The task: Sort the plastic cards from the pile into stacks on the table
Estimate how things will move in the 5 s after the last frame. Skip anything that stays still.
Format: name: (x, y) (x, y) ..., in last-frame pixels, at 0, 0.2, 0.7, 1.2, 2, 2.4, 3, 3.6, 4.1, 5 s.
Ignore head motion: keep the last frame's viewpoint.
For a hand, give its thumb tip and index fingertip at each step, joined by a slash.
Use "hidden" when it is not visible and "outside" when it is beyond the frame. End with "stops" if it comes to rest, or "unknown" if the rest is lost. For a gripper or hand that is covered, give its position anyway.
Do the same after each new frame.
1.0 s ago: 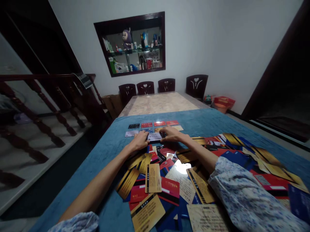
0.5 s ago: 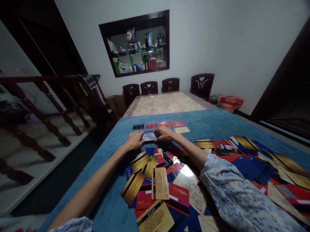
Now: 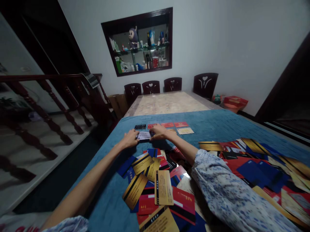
pale lavender card: (144, 135) (141, 135) stops
left hand: (137, 140)/(139, 135) (135, 140)/(137, 135) (132, 138)/(135, 134) (131, 139)/(134, 137) (131, 139)/(133, 136) (131, 138)/(132, 136) (135, 139)/(138, 135) (162, 143)/(165, 138) (186, 146)/(189, 141) (202, 146)/(202, 146)
right hand: (151, 141)/(151, 136) (148, 140)/(148, 135) (144, 139)/(145, 134) (145, 138)/(144, 134) (144, 137)/(143, 133) (147, 136)/(147, 132) (164, 132)/(164, 134) (195, 139)/(193, 141) (216, 135)/(212, 136) (215, 144)/(210, 141)

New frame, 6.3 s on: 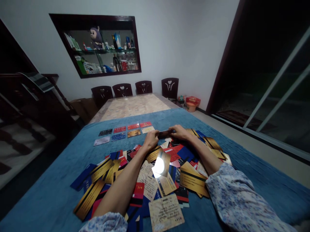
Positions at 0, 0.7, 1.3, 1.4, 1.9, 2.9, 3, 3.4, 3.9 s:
gold card: (165, 133) (164, 132) (164, 130) (163, 131) (160, 132) (159, 134) (159, 134) (159, 133) (156, 133)
left hand: (157, 135)/(161, 135) (156, 136)/(160, 137) (155, 133)/(160, 130) (155, 132)/(159, 129) (153, 133)/(158, 128) (153, 138)/(154, 132) (153, 138)/(155, 132) (156, 139)/(156, 133) (151, 139)/(151, 134)
right hand: (172, 134)/(169, 135) (170, 132)/(168, 132) (165, 127)/(162, 126) (165, 128)/(160, 127) (162, 134)/(159, 132) (166, 136)/(161, 130) (166, 136)/(161, 130) (166, 135)/(163, 132) (163, 136)/(161, 135)

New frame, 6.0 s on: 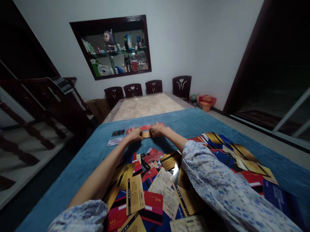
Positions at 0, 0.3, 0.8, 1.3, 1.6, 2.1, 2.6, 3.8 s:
left hand: (140, 141)/(141, 138) (139, 141)/(141, 138) (140, 139)/(142, 137) (142, 137)/(146, 134) (150, 136)/(154, 131) (175, 142)/(181, 136) (193, 144)/(198, 141) (201, 151)/(207, 154)

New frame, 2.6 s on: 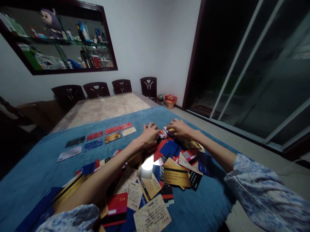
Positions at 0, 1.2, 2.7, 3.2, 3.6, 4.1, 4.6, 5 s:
blue card with white text: hidden (171, 138) (164, 135) (163, 135) (164, 135) (164, 136) (162, 137) (156, 138)
left hand: (156, 139)/(160, 136) (162, 144)/(167, 145) (156, 136)/(160, 137) (154, 136)/(162, 131) (156, 140)/(161, 131) (157, 142)/(159, 133) (154, 142)/(156, 136) (149, 145)/(150, 139)
right hand: (169, 133)/(166, 132) (172, 139)/(168, 139) (171, 135)/(169, 138) (172, 136)/(165, 130) (170, 139)/(164, 129) (168, 140)/(163, 129) (167, 141)/(162, 132) (161, 142)/(158, 135)

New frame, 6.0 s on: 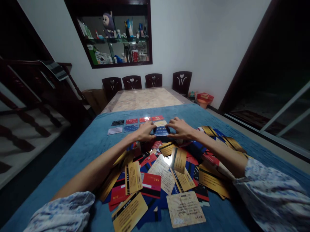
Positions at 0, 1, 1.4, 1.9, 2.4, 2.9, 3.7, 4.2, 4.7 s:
blue card with white text: (161, 131) (134, 131) (130, 129) (130, 128) (130, 129) (130, 128) stops
left hand: (155, 137)/(157, 131) (130, 137)/(133, 129) (126, 135)/(129, 129) (125, 134)/(129, 129) (125, 134)/(129, 130) (125, 133)/(128, 131) (125, 133)/(131, 129) (132, 132)/(139, 128) (152, 135)/(159, 130)
right hand: (167, 136)/(165, 129) (143, 135)/(141, 129) (138, 133)/(137, 128) (137, 132)/(136, 128) (137, 132)/(136, 128) (138, 131)/(136, 129) (145, 127)/(143, 125) (160, 126)/(158, 127) (180, 129)/(178, 131)

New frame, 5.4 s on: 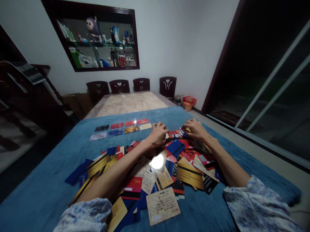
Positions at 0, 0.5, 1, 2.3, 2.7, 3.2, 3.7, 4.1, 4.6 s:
gold card: hidden (187, 130) (191, 130) (181, 130) (179, 130) (179, 130) (179, 127) stops
left hand: (165, 138)/(169, 135) (177, 135)/(180, 133) (184, 132)/(190, 131) (177, 134)/(181, 133) (175, 134)/(177, 135) (173, 130)/(178, 130) (173, 127)/(178, 126) (170, 128)/(176, 125) (171, 132)/(175, 125)
right hand: (183, 130)/(180, 131) (192, 131)/(190, 130) (190, 132)/(190, 133) (187, 133)/(182, 131) (184, 132)/(180, 132) (184, 129)/(180, 129) (186, 127)/(181, 126) (186, 129)/(181, 124) (185, 130)/(180, 123)

